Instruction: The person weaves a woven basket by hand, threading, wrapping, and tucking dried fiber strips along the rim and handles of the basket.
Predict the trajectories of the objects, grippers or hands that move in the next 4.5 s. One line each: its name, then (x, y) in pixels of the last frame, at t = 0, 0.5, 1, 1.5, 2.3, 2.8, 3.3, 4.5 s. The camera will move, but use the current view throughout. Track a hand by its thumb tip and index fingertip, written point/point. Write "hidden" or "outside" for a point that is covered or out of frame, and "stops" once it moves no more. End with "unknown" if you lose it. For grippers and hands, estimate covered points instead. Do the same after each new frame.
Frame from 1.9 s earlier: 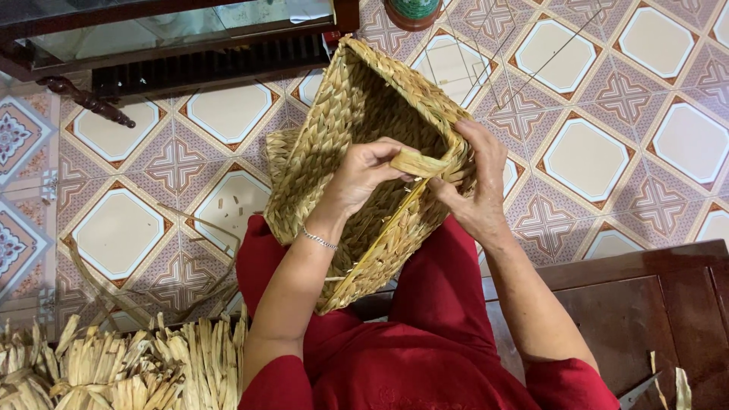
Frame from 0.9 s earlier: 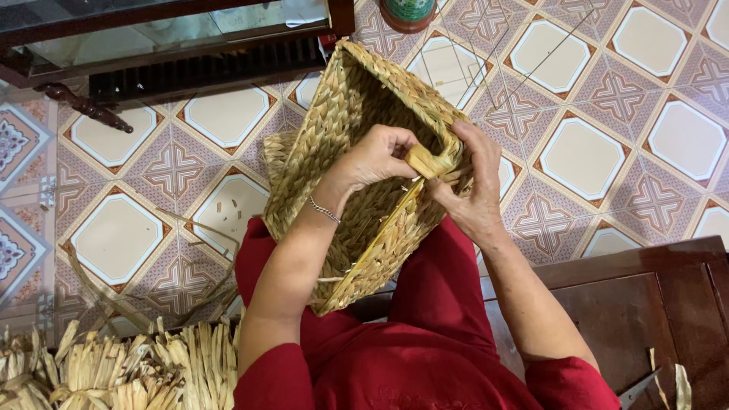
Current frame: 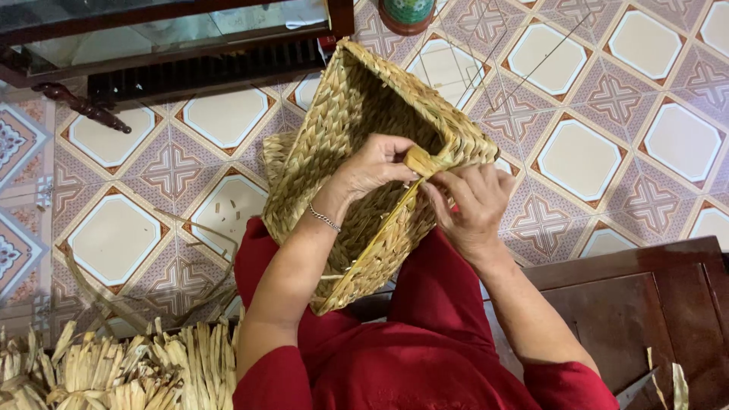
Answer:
woven rectangular basket: (372, 173) (374, 174) (370, 169) (373, 165) (370, 155) (368, 160) (360, 171) (364, 172)
short dried fiber strip: (423, 162) (427, 166) (436, 186) (445, 195) (428, 192) (417, 192) (400, 169) (414, 174)
left hand: (418, 175)/(429, 155) (412, 174)/(425, 147) (428, 176)/(422, 167) (435, 172)/(425, 166) (429, 168)/(417, 170) (417, 192)/(409, 171) (401, 166)/(400, 150) (406, 176)/(413, 160)
right hand: (422, 183)/(438, 177) (441, 179)/(447, 186) (449, 200)/(455, 199) (462, 215)/(466, 214) (422, 210)/(439, 225) (398, 216)/(423, 228) (415, 182)/(452, 116) (424, 193)/(460, 123)

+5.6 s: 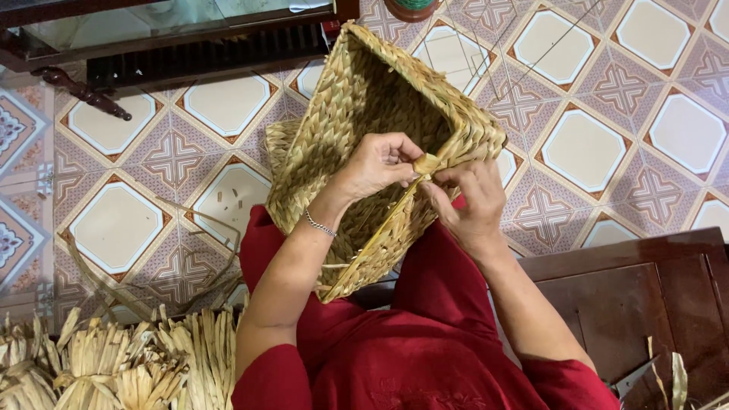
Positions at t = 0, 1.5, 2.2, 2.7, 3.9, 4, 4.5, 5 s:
woven rectangular basket: (376, 159) (379, 147) (373, 147) (367, 158) (374, 155) (375, 152) (390, 150) (354, 156)
short dried fiber strip: (426, 165) (428, 187) (412, 171) (415, 175) (414, 178) (414, 180) (421, 173) hidden
left hand: (418, 170)/(422, 158) (428, 172)/(420, 171) (408, 178)/(411, 176) (411, 171)/(417, 163) (405, 178)/(407, 178) (408, 180)/(411, 176) (417, 174)/(410, 168) (424, 188)/(421, 181)
right hand: (423, 185)/(443, 180) (428, 198)/(437, 212) (430, 175)/(454, 158) (415, 188)/(476, 104) (417, 184)/(487, 126) (422, 187)/(465, 163) (421, 185)/(430, 189) (464, 168)/(507, 139)

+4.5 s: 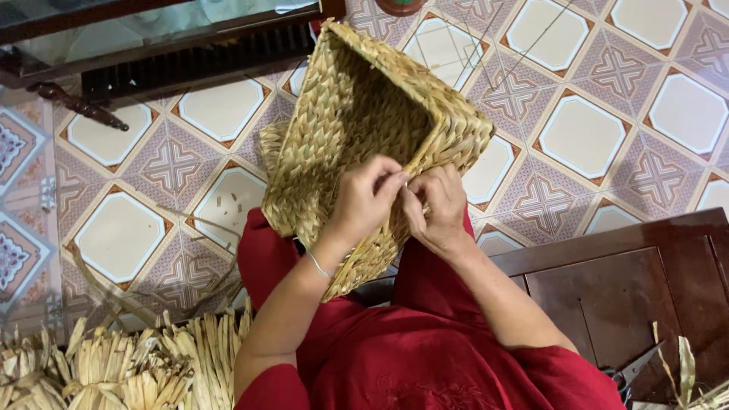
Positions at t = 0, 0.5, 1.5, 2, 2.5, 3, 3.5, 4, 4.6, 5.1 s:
woven rectangular basket: (370, 154) (356, 153) (395, 179) (395, 162) (394, 142) (393, 118) (399, 138) stops
long dried fiber strip: hidden hidden hidden (233, 373) (206, 341) (254, 192) (418, 152) (409, 174) (413, 189) (413, 198)
left hand: (404, 175)/(398, 170) (413, 189)/(410, 182) (298, 290)/(292, 280) (223, 374)/(210, 371) (219, 354)/(221, 346) (258, 195)/(263, 188) (409, 156)/(409, 149) (401, 181)/(400, 184) (404, 194)/(404, 196) (401, 192)/(401, 191)
right hand: (409, 186)/(417, 190) (451, 167)/(491, 136) (479, 174)/(483, 175) unknown

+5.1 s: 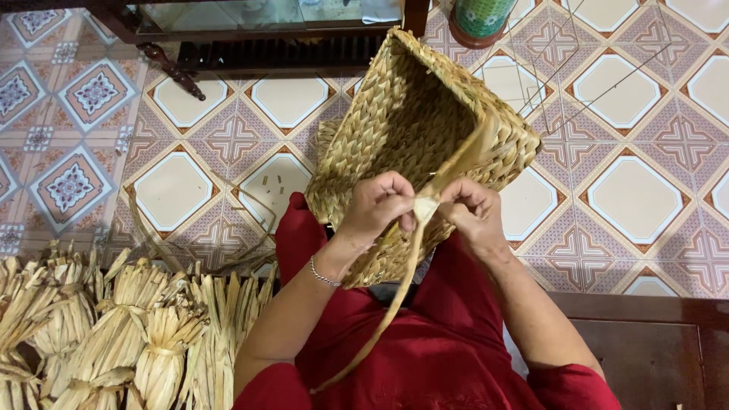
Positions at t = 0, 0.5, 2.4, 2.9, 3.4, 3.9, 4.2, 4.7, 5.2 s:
woven rectangular basket: (416, 153) (416, 153) (416, 153) (416, 153) (416, 153) (416, 153) (431, 148) (422, 149) (421, 152)
long dried fiber strip: (424, 210) (427, 205) (648, 183) (598, 248) (552, 235) (460, 222) (487, 190) (465, 186) (454, 176)
thin split fiber strip: hidden hidden (290, 174) (431, 132) stops
left hand: (413, 201)/(413, 201) (419, 204)/(415, 202) (241, 133)/(255, 146) (449, 250)/(459, 213) (443, 198)/(448, 191) (455, 222)/(455, 219) (448, 204)/(435, 164) (434, 175)/(433, 176) (437, 180)/(442, 169)
right hand: (447, 208)/(444, 210) (435, 209)/(442, 204) outside outside/(717, 265) (625, 243)/(610, 245) (469, 230)/(467, 216) (492, 204)/(489, 192) (473, 191)/(472, 183) (458, 183)/(460, 183)

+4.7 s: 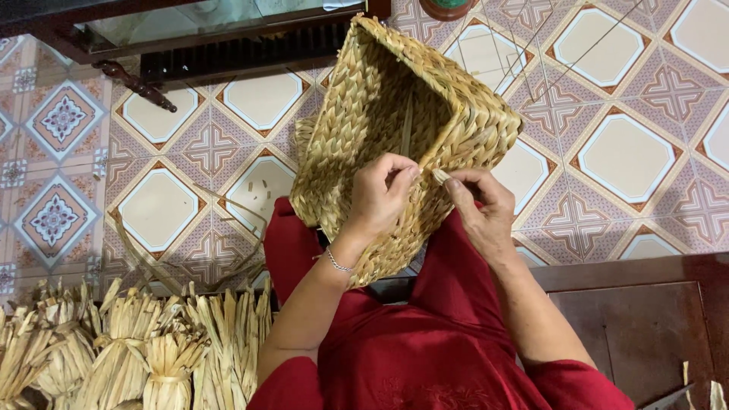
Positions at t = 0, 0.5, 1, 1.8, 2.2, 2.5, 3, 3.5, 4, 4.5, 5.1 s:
long dried fiber strip: (444, 179) (433, 170) (432, 171) (423, 179) (421, 175) (440, 182) (458, 202) (411, 230) (377, 225) (329, 148) (310, 142)
left hand: (413, 171)/(413, 171) (417, 175)/(420, 164) (420, 177)/(428, 160) (414, 168)/(418, 167) (397, 166)/(403, 165) (404, 179)/(411, 169) (422, 177)/(419, 160) (420, 189)/(415, 171) (397, 171)/(416, 174) (289, 132)/(284, 123) (257, 141)/(235, 110)
right hand: (453, 183)/(452, 175) (438, 176)/(440, 176) (440, 168)/(447, 180) (436, 179)/(439, 180) (434, 179)/(452, 178) (448, 194)/(457, 188) (459, 219)/(483, 219) (405, 255)/(417, 249) (416, 178)/(430, 133) (422, 184)/(435, 129) (420, 182)/(438, 123)

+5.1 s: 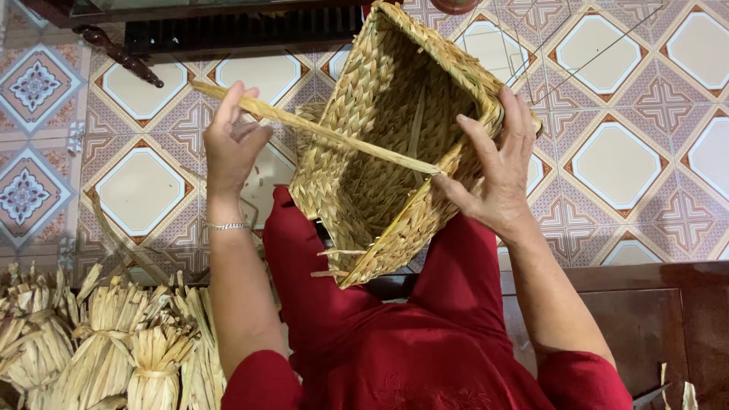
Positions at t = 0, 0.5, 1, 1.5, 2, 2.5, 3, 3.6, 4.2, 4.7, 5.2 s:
woven rectangular basket: (401, 143) (408, 144) (409, 147) (411, 147) (407, 148) (410, 145) (410, 145) (410, 146) (409, 140) (410, 137) (413, 134)
long dried fiber strip: (319, 130) (318, 162) (341, 172) (352, 171) (348, 176) (352, 175) (429, 177) (492, 229) (468, 212) (456, 196) (463, 241)
left hand: (263, 125)/(241, 89) (330, 126)/(351, 144) (419, 169)/(416, 153) (428, 173)/(431, 165) (425, 170)/(430, 160) (429, 173)/(431, 167) (430, 179)/(435, 167) (426, 178)/(434, 166) (448, 166)/(425, 170) (425, 177)/(420, 166) (438, 187)/(421, 175)
right hand: (435, 178)/(460, 119) (438, 175)/(459, 125) (441, 177)/(459, 127) (446, 177)/(459, 127) (440, 175)/(479, 127) (437, 186)/(451, 184) (488, 219)/(493, 224) (557, 276)/(561, 281) (478, 226)/(485, 199) (457, 204)/(472, 207) (457, 245)/(454, 244)

